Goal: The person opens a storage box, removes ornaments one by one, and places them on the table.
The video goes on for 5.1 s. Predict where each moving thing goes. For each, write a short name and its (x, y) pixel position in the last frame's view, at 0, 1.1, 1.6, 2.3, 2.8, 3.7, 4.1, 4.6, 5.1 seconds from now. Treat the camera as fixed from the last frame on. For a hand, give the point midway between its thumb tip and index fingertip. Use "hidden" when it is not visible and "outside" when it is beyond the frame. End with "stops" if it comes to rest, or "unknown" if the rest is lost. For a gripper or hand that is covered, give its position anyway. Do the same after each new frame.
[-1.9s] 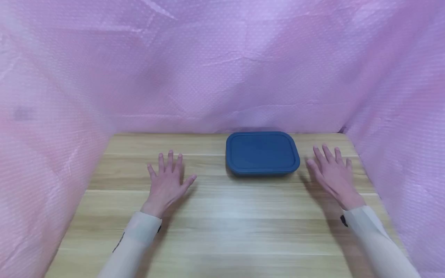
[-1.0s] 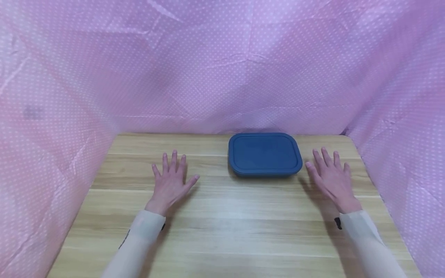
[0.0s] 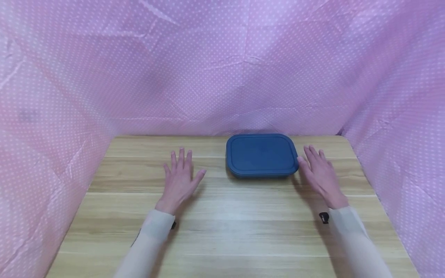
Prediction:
blue plastic box lid: (261, 154) (261, 153) (261, 154) (261, 155) (261, 155) (261, 154) (258, 155) (252, 157) (243, 161)
left hand: (194, 160) (215, 153) (225, 155) (226, 156) (226, 157) (224, 155) (219, 155) (212, 158) (203, 162)
right hand: (304, 153) (298, 151) (297, 153) (296, 156) (296, 156) (298, 155) (296, 156) (290, 160) (281, 165)

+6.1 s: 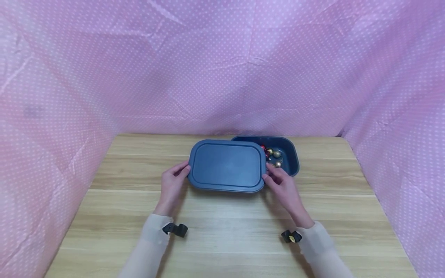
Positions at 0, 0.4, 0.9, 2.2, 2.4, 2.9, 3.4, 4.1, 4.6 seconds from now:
blue plastic box lid: (227, 165) (220, 167) (213, 168) (188, 174) (185, 175) (180, 176) (177, 177) (175, 179) (175, 180)
left hand: (186, 165) (178, 166) (170, 168) (145, 174) (142, 174) (138, 176) (137, 177) (135, 182) (136, 184)
right hand: (264, 170) (257, 173) (249, 175) (224, 180) (221, 180) (215, 181) (211, 181) (207, 184) (205, 188)

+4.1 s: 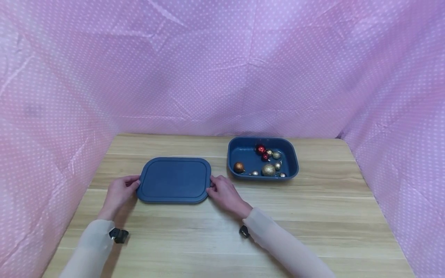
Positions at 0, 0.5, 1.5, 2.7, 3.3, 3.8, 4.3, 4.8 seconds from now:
left hand: (135, 181) (135, 183) (146, 178) (209, 173) (231, 165) (235, 160) unknown
right hand: (206, 185) (205, 188) (210, 186) (256, 177) (270, 165) (269, 163) (266, 165) (266, 168)

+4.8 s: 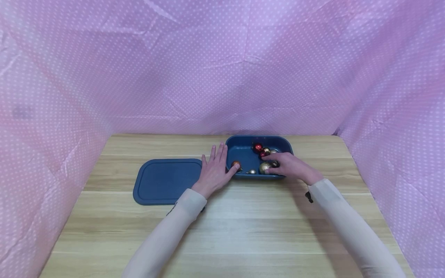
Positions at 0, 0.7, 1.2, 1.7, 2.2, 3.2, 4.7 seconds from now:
large gold glitter ball ornament: (265, 168) (264, 165) (266, 160) (266, 163) (263, 174) (253, 191) (252, 194)
right hand: (263, 166) (263, 164) (266, 160) (267, 163) (262, 174) (252, 193) (253, 193)

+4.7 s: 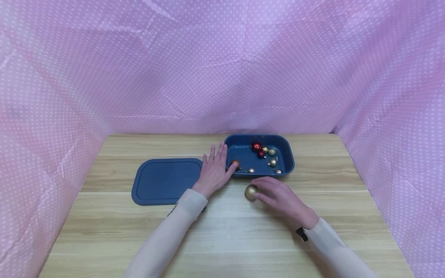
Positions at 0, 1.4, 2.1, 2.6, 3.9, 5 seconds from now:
orange ball ornament: (236, 165) (236, 165) (236, 165) (236, 165) (236, 166) (244, 158)
right hand: (252, 192) (255, 164) (240, 161) (235, 163) (232, 165) (242, 158)

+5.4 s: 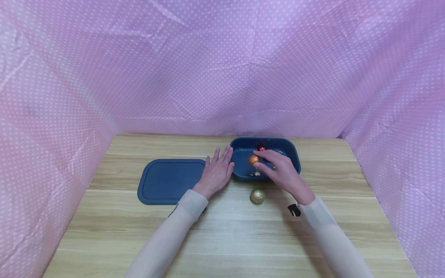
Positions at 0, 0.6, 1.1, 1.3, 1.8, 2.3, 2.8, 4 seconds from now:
orange ball ornament: (254, 160) (263, 162) (270, 169) (273, 174) (276, 184) (275, 189) (272, 191) (272, 193)
right hand: (254, 161) (263, 163) (271, 170) (274, 175) (277, 185) (276, 189) stops

